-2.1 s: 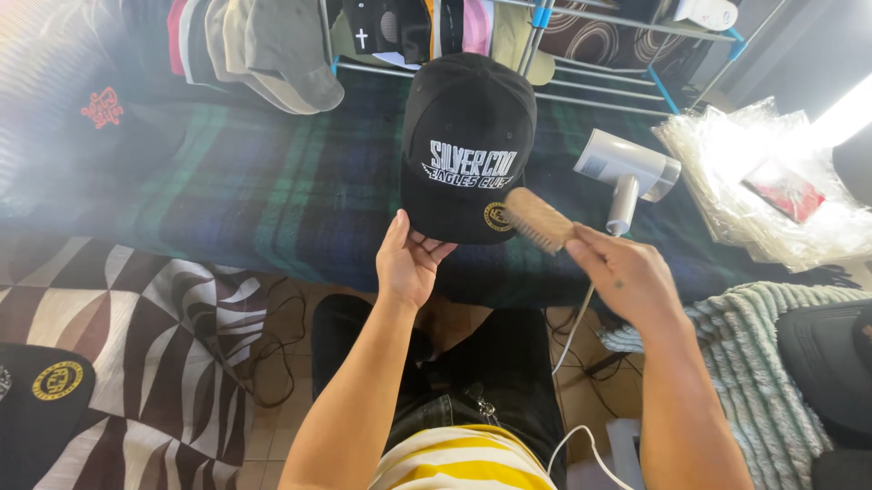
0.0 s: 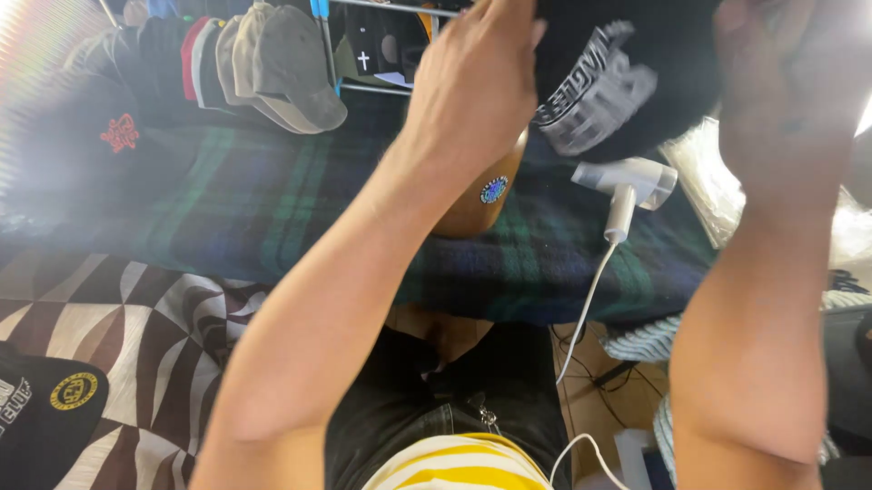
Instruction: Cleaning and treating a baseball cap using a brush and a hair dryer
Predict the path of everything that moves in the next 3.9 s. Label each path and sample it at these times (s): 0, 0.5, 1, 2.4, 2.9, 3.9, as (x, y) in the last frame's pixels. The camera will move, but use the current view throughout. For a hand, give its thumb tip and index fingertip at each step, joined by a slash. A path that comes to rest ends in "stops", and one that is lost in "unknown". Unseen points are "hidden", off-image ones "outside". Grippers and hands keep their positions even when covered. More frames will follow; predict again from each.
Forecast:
black embroidered baseball cap: (620, 71) (534, 138) (480, 108) (465, 123) (459, 126) (459, 126)
wooden bristle brush: hidden (704, 0) (586, 15) (552, 132) (543, 107) (495, 64)
left hand: (525, 36)/(521, 20) (446, 43)/outside (406, 77)/(413, 60) (463, 188)/(404, 147) (449, 203)/(400, 164) (439, 212)/(430, 180)

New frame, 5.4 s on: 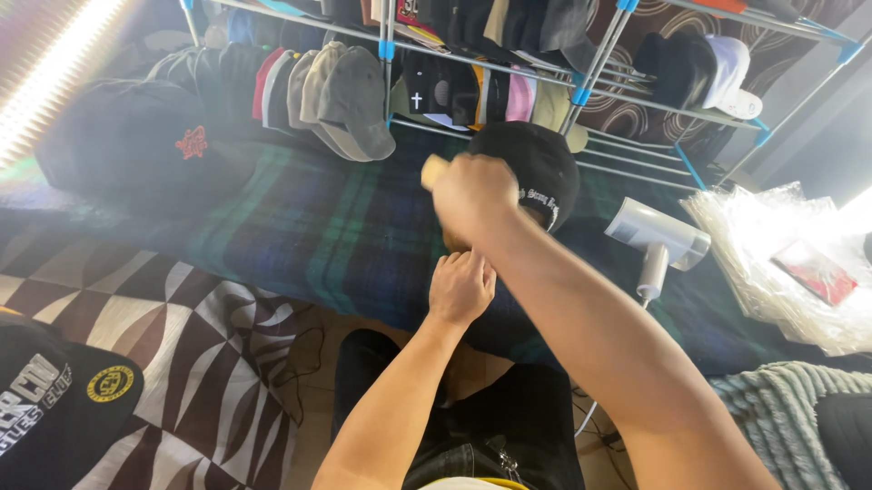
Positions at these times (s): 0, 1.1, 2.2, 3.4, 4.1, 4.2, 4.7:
wooden bristle brush: (436, 173) (471, 232) (590, 201) (564, 207) (619, 175) (582, 165) (556, 132)
left hand: (481, 270)/(484, 246) (489, 274)/(497, 255) (490, 251)/(488, 207) (480, 249)/(489, 210) stops
right hand: (451, 193)/(459, 195) (504, 262)/(502, 241) (612, 228)/(599, 215) (556, 261)/(582, 232) (612, 222)/(616, 202) (595, 221)/(604, 196) (583, 165)/(587, 146)

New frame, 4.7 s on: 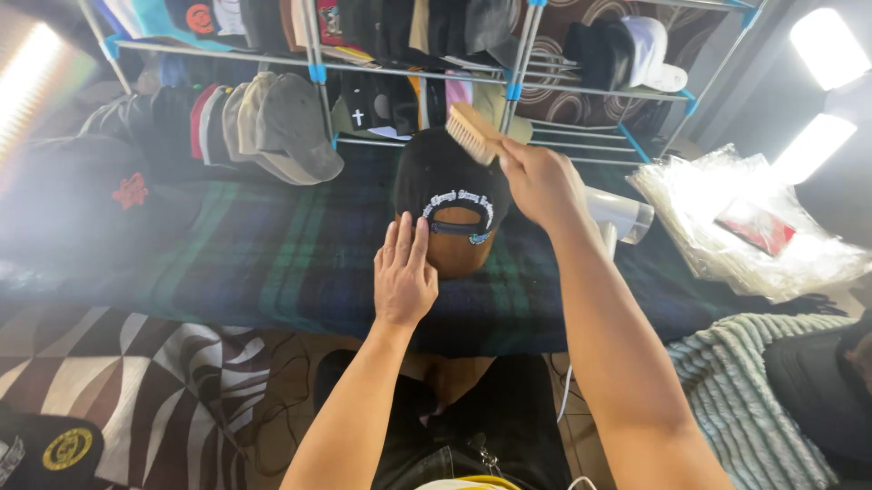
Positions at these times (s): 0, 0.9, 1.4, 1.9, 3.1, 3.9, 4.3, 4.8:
wooden bristle brush: (477, 135) (522, 175) (513, 196) (512, 152) (498, 189) (518, 137) (511, 117) (516, 168)
left hand: (421, 259)/(425, 220) (418, 260)/(421, 221) (418, 259)/(421, 220) (419, 258)/(422, 220) (422, 259)/(435, 223) (420, 259)/(433, 225) (421, 260)/(428, 228) (403, 198)/(389, 190)
right hand: (507, 162)/(510, 144) (536, 230)/(535, 220) (514, 247)/(530, 219) (536, 184)/(534, 183) (512, 248)/(518, 217) (534, 188)/(539, 154) (521, 159)/(523, 141) (508, 190)/(496, 203)

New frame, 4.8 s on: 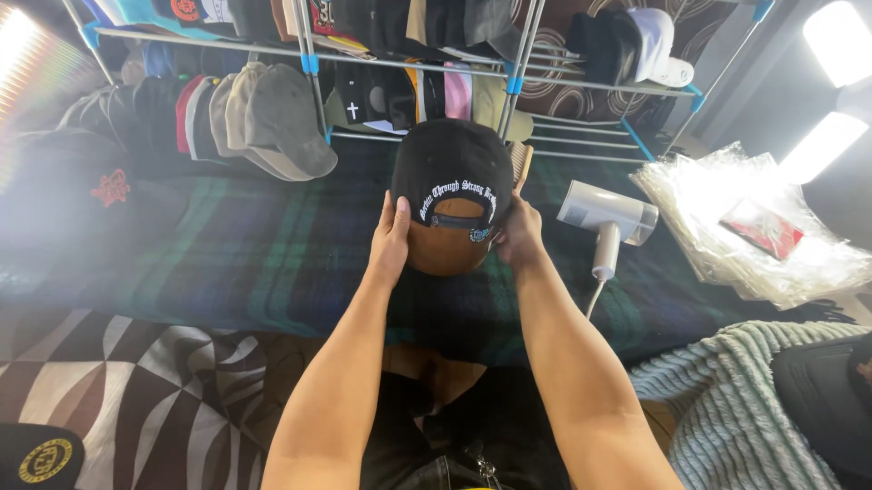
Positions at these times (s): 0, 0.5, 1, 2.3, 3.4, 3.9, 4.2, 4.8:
wooden bristle brush: (520, 167) (546, 130) (531, 173) (535, 162) (511, 230) (512, 149) (512, 128) (515, 200)
left hand: (404, 201)/(389, 191) (406, 206)/(378, 181) (401, 216)/(385, 193) stops
right hand: (512, 191)/(500, 204) (534, 174)/(537, 169) (553, 186)/(542, 202) (541, 203)/(531, 206) (509, 278)/(526, 260) (529, 184)/(533, 167) (536, 160)/(538, 143) (518, 206)/(512, 218)

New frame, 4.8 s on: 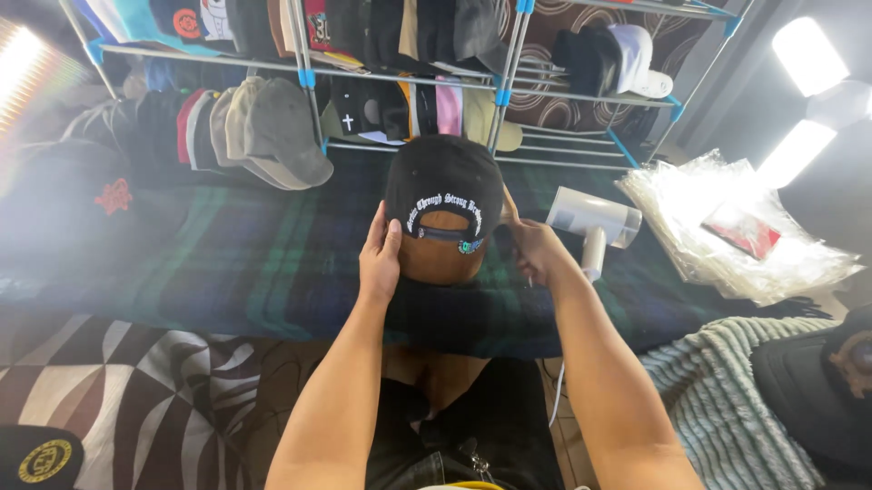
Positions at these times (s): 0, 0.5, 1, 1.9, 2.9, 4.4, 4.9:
wooden bristle brush: (508, 207) (522, 218) (524, 195) (437, 230) (419, 156) (383, 177) (370, 216)
left hand: (395, 221)/(380, 201) (396, 224)/(382, 204) (397, 224)/(382, 204) (398, 226)/(383, 207) (417, 201)/(417, 174) (379, 189)/(381, 191) (374, 238)/(360, 221)
right hand: (511, 213)/(506, 225) (537, 246)/(533, 234) (544, 201)/(541, 193) (471, 275)/(463, 265) (488, 168)/(482, 155) stops

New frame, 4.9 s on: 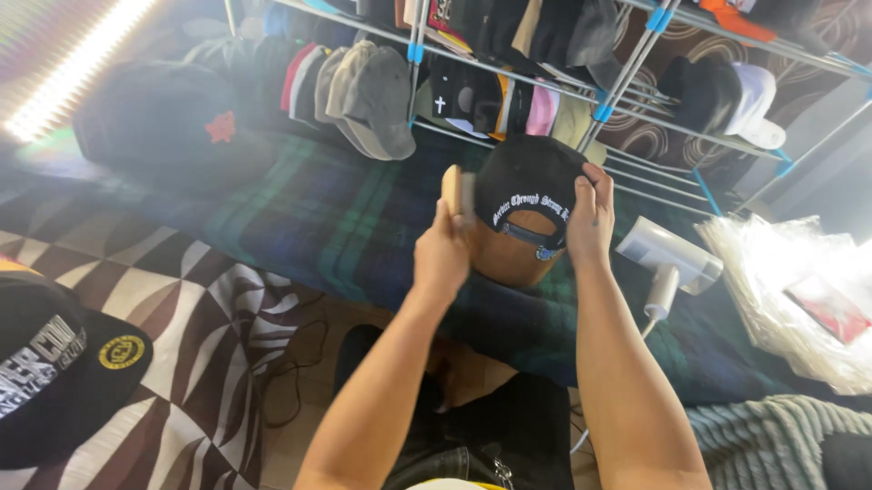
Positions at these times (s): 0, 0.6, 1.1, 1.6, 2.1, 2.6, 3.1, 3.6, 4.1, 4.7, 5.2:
wooden bristle brush: (456, 196) (523, 122) (476, 145) (476, 149) (492, 134) (581, 146) (592, 222) (591, 228) (638, 201) (628, 231) (586, 230)
left hand: (456, 219)/(444, 199) (505, 136)/(502, 132) (458, 160)/(455, 145) (498, 181)/(467, 160) (502, 229)/(476, 189) (503, 232)/(478, 193) (502, 232)/(479, 195) (501, 232)/(478, 197) (499, 233)/(475, 198) (495, 232)/(474, 198) (488, 227)/(475, 196)
right hand: (581, 176)/(583, 161) (583, 175)/(585, 159) (581, 176)/(584, 160) (492, 247)/(499, 191) (532, 150)/(530, 143) (596, 172)/(589, 196) (615, 225)/(601, 239) (599, 250)/(585, 256) (627, 243)/(623, 238) (610, 259)/(623, 251) (590, 270)/(608, 251)

